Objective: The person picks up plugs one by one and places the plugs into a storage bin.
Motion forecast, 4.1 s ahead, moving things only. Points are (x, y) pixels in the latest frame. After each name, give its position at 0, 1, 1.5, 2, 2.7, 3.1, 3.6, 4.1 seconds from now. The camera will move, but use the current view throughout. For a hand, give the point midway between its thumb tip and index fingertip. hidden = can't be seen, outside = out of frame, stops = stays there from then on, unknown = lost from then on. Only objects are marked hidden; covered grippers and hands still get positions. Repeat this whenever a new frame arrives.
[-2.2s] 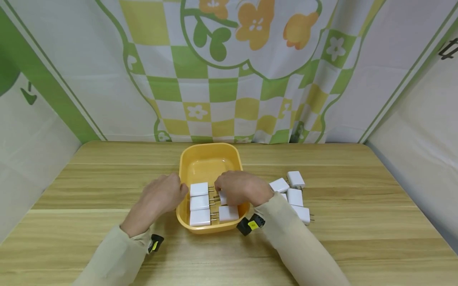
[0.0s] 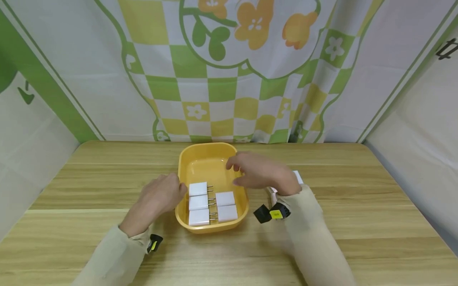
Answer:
white plug: (297, 177) (295, 179) (297, 181) (294, 178) (249, 158) (224, 161) (201, 164) (196, 171)
right hand: (225, 175) (280, 172) (286, 177) (282, 172) (242, 160) (215, 164) (194, 168) (192, 174)

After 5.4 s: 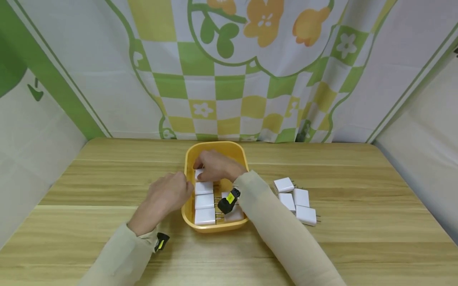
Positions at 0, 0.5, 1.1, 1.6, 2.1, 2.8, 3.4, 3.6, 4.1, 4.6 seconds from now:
white plug: (283, 184) (283, 184) (283, 184) (283, 184) (283, 184) (282, 185) (280, 185) (279, 184) (273, 176) (262, 167)
right hand: (194, 176) (192, 174) (188, 166) (204, 165) (243, 172) (274, 181) (272, 186) (269, 184) (262, 176) (250, 167)

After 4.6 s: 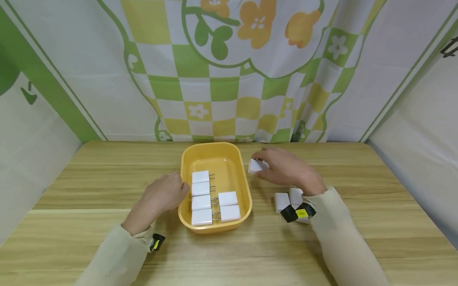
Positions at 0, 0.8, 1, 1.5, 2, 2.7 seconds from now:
white plug: (257, 166) (217, 158) (209, 158) (198, 160) (197, 162) (196, 165)
right hand: (246, 167) (209, 160) (202, 159) (193, 164) (192, 166) (196, 167)

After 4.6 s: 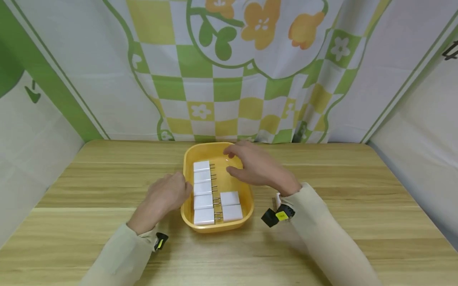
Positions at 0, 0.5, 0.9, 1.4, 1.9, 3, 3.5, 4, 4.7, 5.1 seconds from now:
white plug: (279, 199) (279, 199) (279, 199) (284, 202) (280, 197) (275, 193) (270, 170) (247, 166) (227, 175) (227, 180)
right hand: (220, 162) (251, 173) (267, 193) (269, 200) (268, 190) (266, 194) (256, 171) (236, 167) (217, 177) (220, 184)

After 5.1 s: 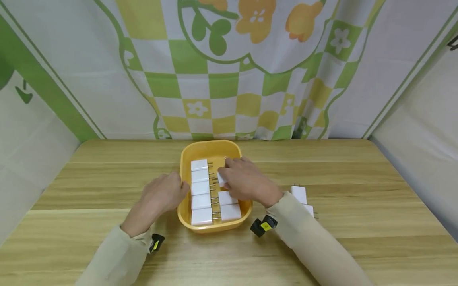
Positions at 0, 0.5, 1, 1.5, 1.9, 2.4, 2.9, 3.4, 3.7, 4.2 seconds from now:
right hand: (218, 183) (218, 184) (219, 185) (220, 185) (221, 186) (220, 185) (222, 170) (250, 161) (272, 170) (282, 195)

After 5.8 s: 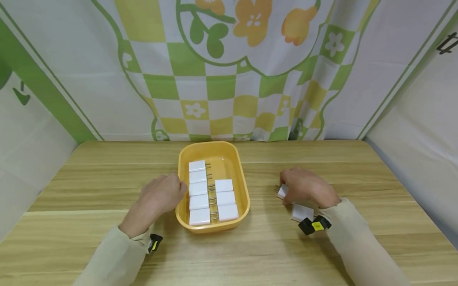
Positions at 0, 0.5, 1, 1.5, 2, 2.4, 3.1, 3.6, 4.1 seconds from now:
white plug: (284, 191) (284, 192) (284, 192) (278, 184) (253, 167) (233, 166) (226, 167) (226, 173) (226, 176)
left hand: (175, 190) (175, 187) (174, 189) (174, 189) (175, 189) (175, 188) (176, 183) (178, 179) (177, 179)
right hand: (275, 195) (275, 194) (277, 194) (269, 184) (245, 167) (224, 166) (216, 169) (221, 175) (224, 179)

